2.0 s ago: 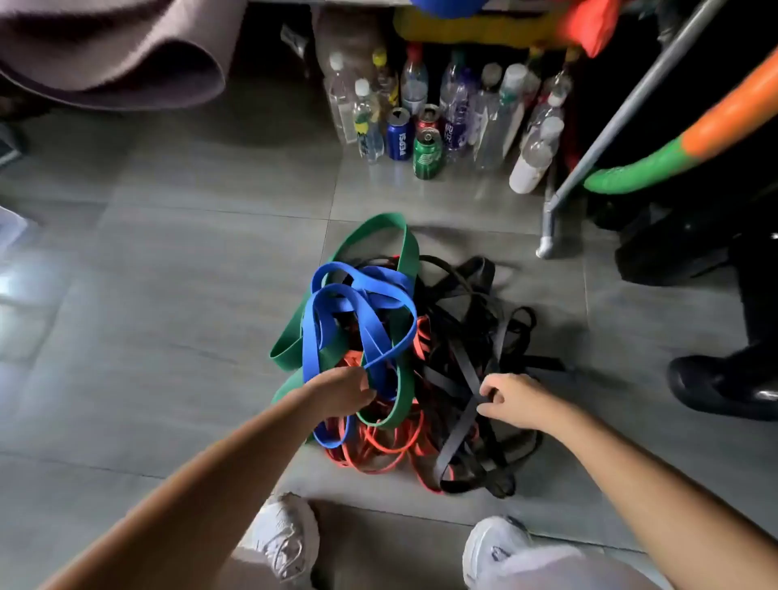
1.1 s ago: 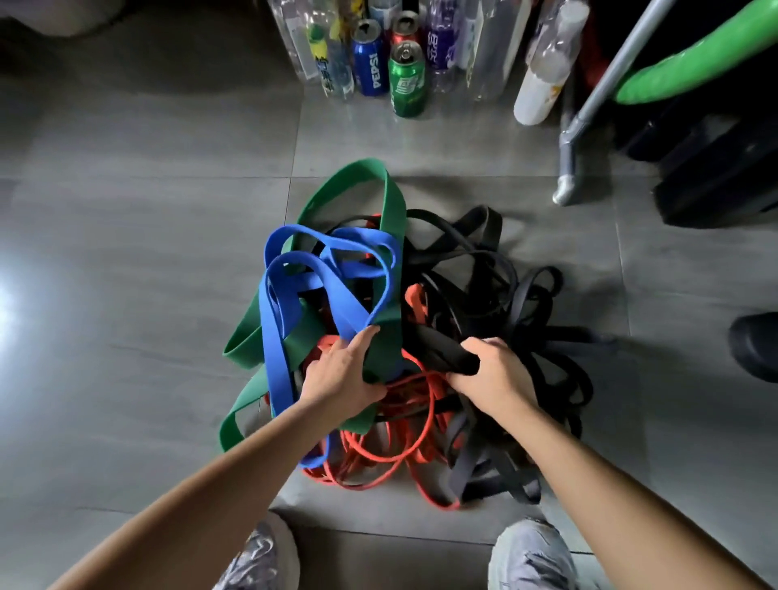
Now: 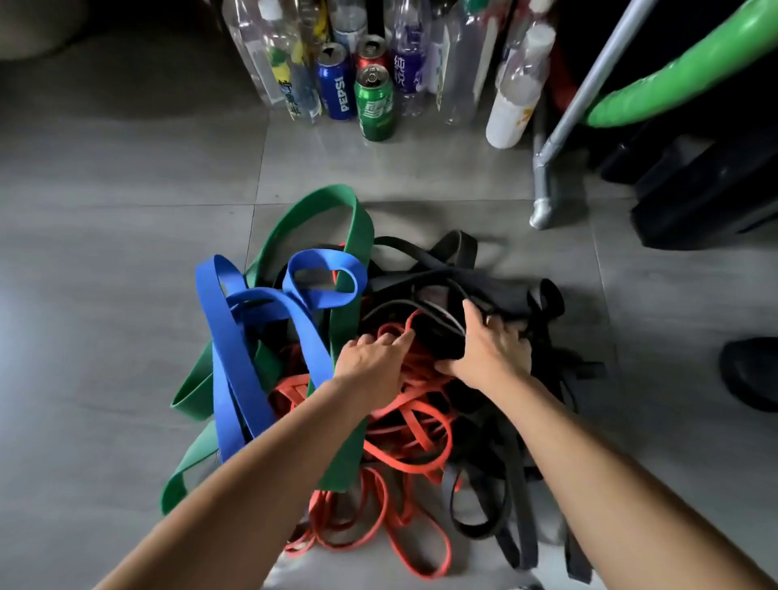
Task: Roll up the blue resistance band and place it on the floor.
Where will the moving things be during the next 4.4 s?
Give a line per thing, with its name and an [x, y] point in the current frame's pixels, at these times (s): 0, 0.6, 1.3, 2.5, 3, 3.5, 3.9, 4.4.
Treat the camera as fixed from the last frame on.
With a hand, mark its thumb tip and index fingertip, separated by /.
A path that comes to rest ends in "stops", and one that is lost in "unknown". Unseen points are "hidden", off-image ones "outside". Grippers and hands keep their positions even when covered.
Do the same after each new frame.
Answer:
blue resistance band: [267, 328] [261, 328] [264, 332] [264, 332] [264, 332] [234, 331] stops
green resistance band: [304, 341] [298, 347] [297, 354] [297, 354] [297, 354] [263, 346] [239, 376] [239, 376]
bunch of red resistance bands: [389, 438] [382, 434] [393, 429] [383, 443] [377, 437] [326, 450] [335, 467] [332, 464]
bunch of black resistance bands: [498, 383] [511, 395] [503, 392] [496, 374] [493, 381] [540, 375] [540, 357] [539, 364]
left hand: [401, 372]/[413, 323] [373, 392]/[348, 386] [407, 363]/[407, 355] [409, 390]/[402, 380] [398, 397]/[388, 377] [313, 430]/[298, 421] [367, 445]/[336, 451] [344, 472]/[316, 465]
right hand: [434, 362]/[469, 303] [510, 340]/[538, 365] [493, 337]/[509, 354] [422, 357]/[438, 336] [466, 329]/[477, 323] [522, 314]/[555, 275] [428, 372]/[453, 398] [397, 434]/[420, 389]

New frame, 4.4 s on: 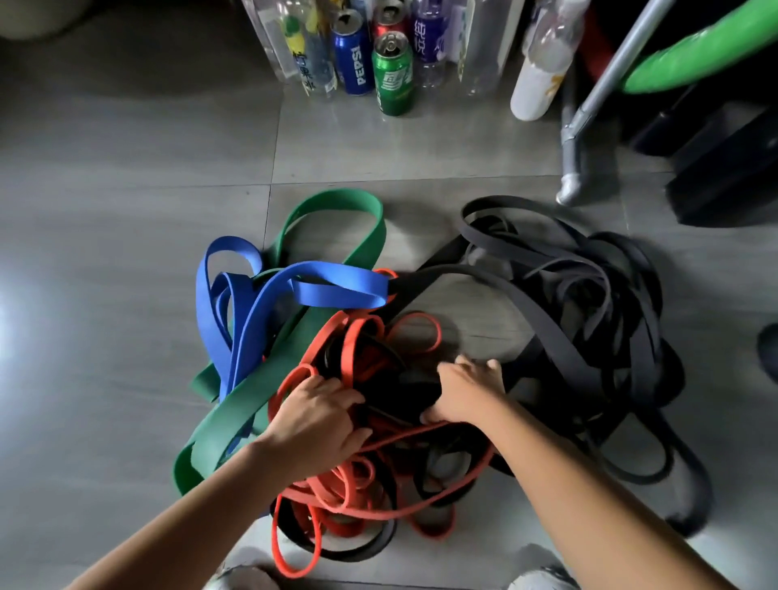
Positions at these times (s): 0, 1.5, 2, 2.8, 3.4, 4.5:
bunch of red resistance bands: [353, 444] [335, 425] [325, 429] [330, 427] [330, 422] [298, 395]
bunch of black resistance bands: [565, 347] [564, 304] [558, 303] [556, 297] [582, 322] [553, 317]
left hand: [366, 453]/[339, 445] [324, 450]/[318, 419] [327, 415]/[306, 406] [328, 409]/[315, 395] [312, 381]/[293, 398] [216, 316]/[230, 297]
right hand: [418, 416]/[440, 372] [414, 296]/[411, 265] [418, 299]/[408, 291] [419, 298]/[431, 302] [506, 277]/[520, 286] [450, 339]/[440, 312]

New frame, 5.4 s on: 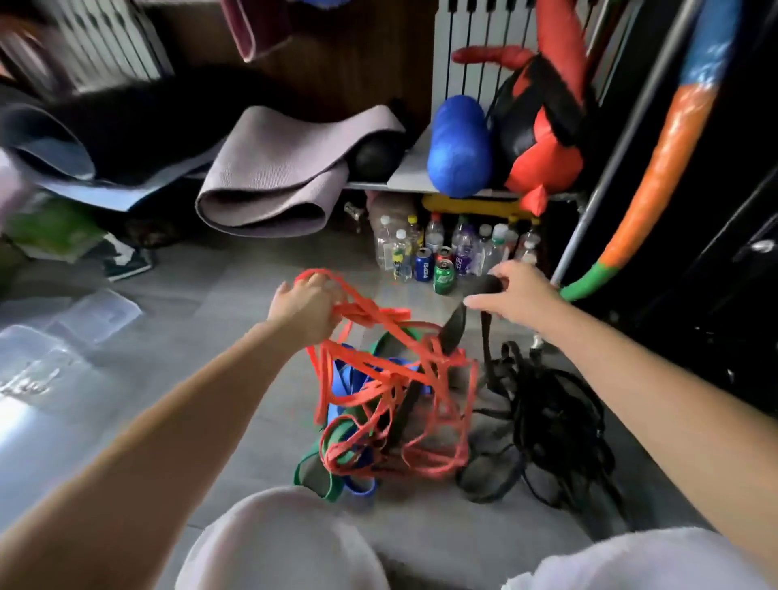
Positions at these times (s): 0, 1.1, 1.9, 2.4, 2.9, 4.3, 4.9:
bunch of red resistance bands: [383, 377] [402, 415] [392, 412] [398, 409] [420, 425] [491, 413] [474, 419]
bunch of black resistance bands: [547, 414] [536, 419] [527, 402] [524, 394] [556, 398] [570, 429] [559, 438]
left hand: [340, 309]/[344, 295] [378, 388]/[380, 379] [412, 412]/[411, 402] [341, 380]/[343, 373] [463, 372]/[447, 371] [487, 393]/[467, 395] [448, 415]/[440, 414]
right hand: [462, 302]/[483, 296] [531, 371]/[552, 363] [447, 388]/[453, 387] [530, 273]/[530, 296] [543, 220]/[542, 248] [596, 374]/[598, 381] [479, 403]/[509, 396]

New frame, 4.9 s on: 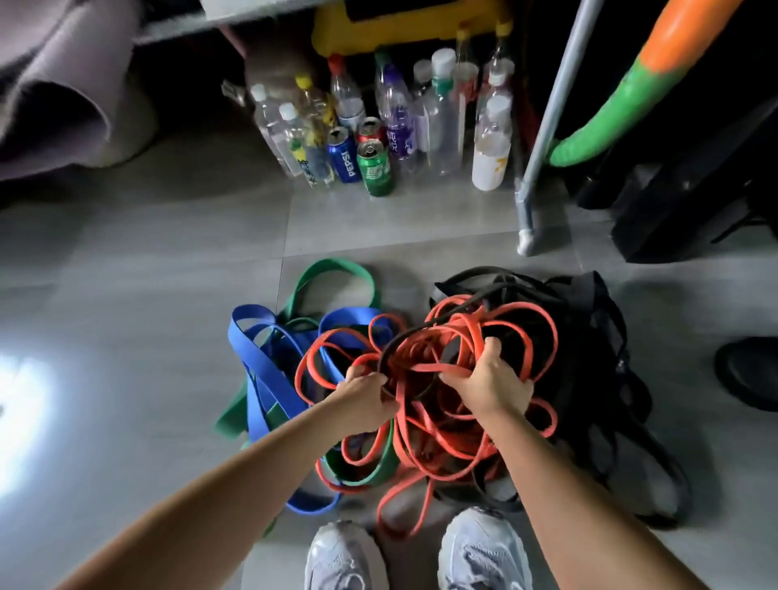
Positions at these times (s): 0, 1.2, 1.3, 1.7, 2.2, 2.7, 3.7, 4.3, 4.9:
bunch of red resistance bands: [438, 395] [429, 409] [409, 451] hidden hidden hidden hidden hidden outside
left hand: [396, 402]/[387, 396] [389, 385]/[380, 372] [373, 385]/[356, 343] unknown
right hand: [442, 368]/[487, 345] [407, 263]/[450, 306] [360, 214]/[426, 286] unknown

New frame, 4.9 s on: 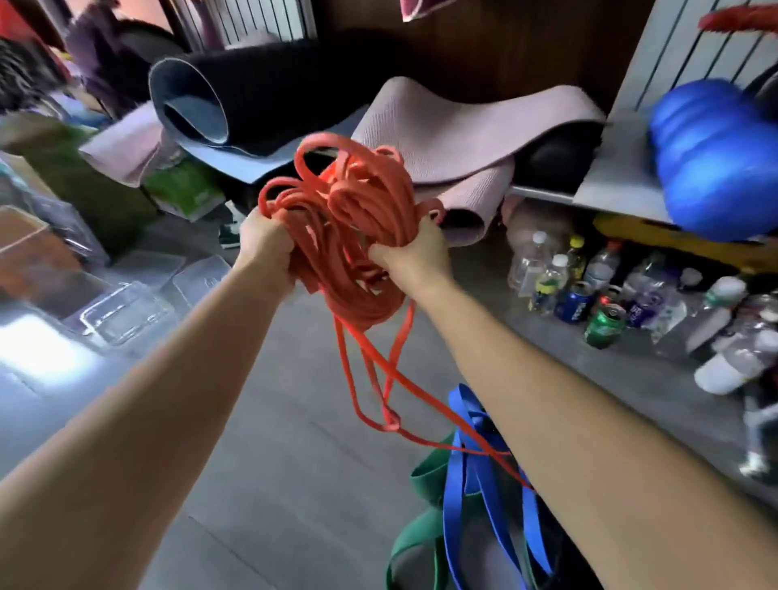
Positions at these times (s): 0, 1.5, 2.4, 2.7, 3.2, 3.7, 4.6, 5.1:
blue resistance band: [480, 468] [480, 468] [480, 468] [480, 468] [493, 471] [492, 469] [513, 482] [566, 487]
green resistance band: [438, 499] [438, 499] [438, 499] [438, 499] [458, 486] [456, 473] [453, 480] [453, 473]
bunch of red resistance bands: [353, 237] [368, 442] [327, 455] stops
left hand: [303, 231]/[309, 212] [402, 428]/[380, 399] [372, 474]/[361, 422] [409, 491]/[392, 482] [459, 506]/[460, 482] [434, 472]/[445, 462] [481, 555]/[450, 523] [462, 537]/[425, 474]
right hand: [366, 248]/[385, 228] [421, 429]/[436, 407] [458, 470]/[446, 455] [562, 518]/[554, 504] [450, 487]/[498, 468] [470, 466]/[490, 457] [492, 520]/[504, 470] [584, 499]/[599, 502]

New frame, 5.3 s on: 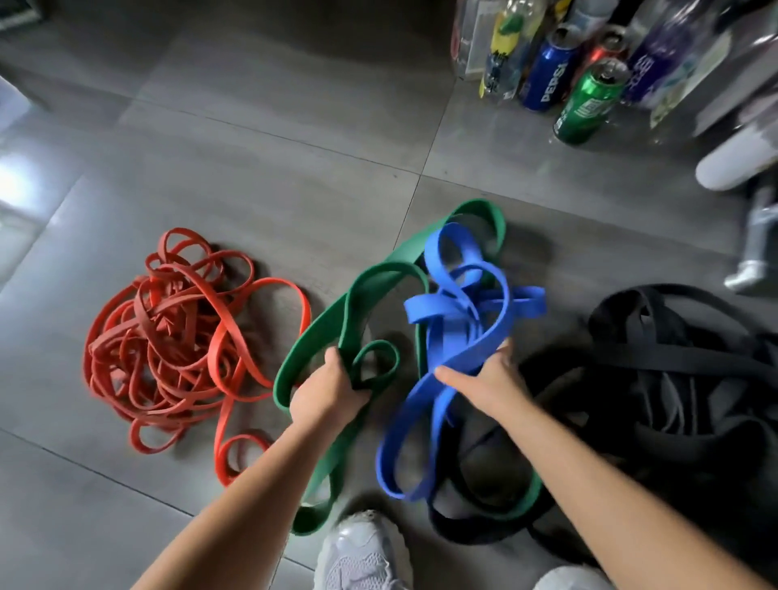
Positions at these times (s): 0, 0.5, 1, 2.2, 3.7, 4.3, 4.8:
blue resistance band: [459, 335] [533, 301] [614, 288] [731, 244] [516, 213] [516, 213] [529, 220]
green resistance band: [359, 335] [311, 255] [411, 320] [379, 294] [334, 298] stops
bunch of black resistance bands: [669, 408] [669, 408] [669, 408] [669, 408] [718, 452] [724, 451] [754, 439]
left hand: [370, 387]/[335, 357] [203, 180]/[190, 164] [416, 297]/[360, 234] [446, 273]/[417, 269] [524, 457]/[508, 389] [493, 349]/[490, 306] [517, 365]/[511, 350]
right hand: [435, 372]/[490, 337] [569, 281]/[578, 260] [684, 267]/[694, 254] outside [608, 439]/[613, 420] [637, 527]/[605, 438] [725, 458]/[692, 439]

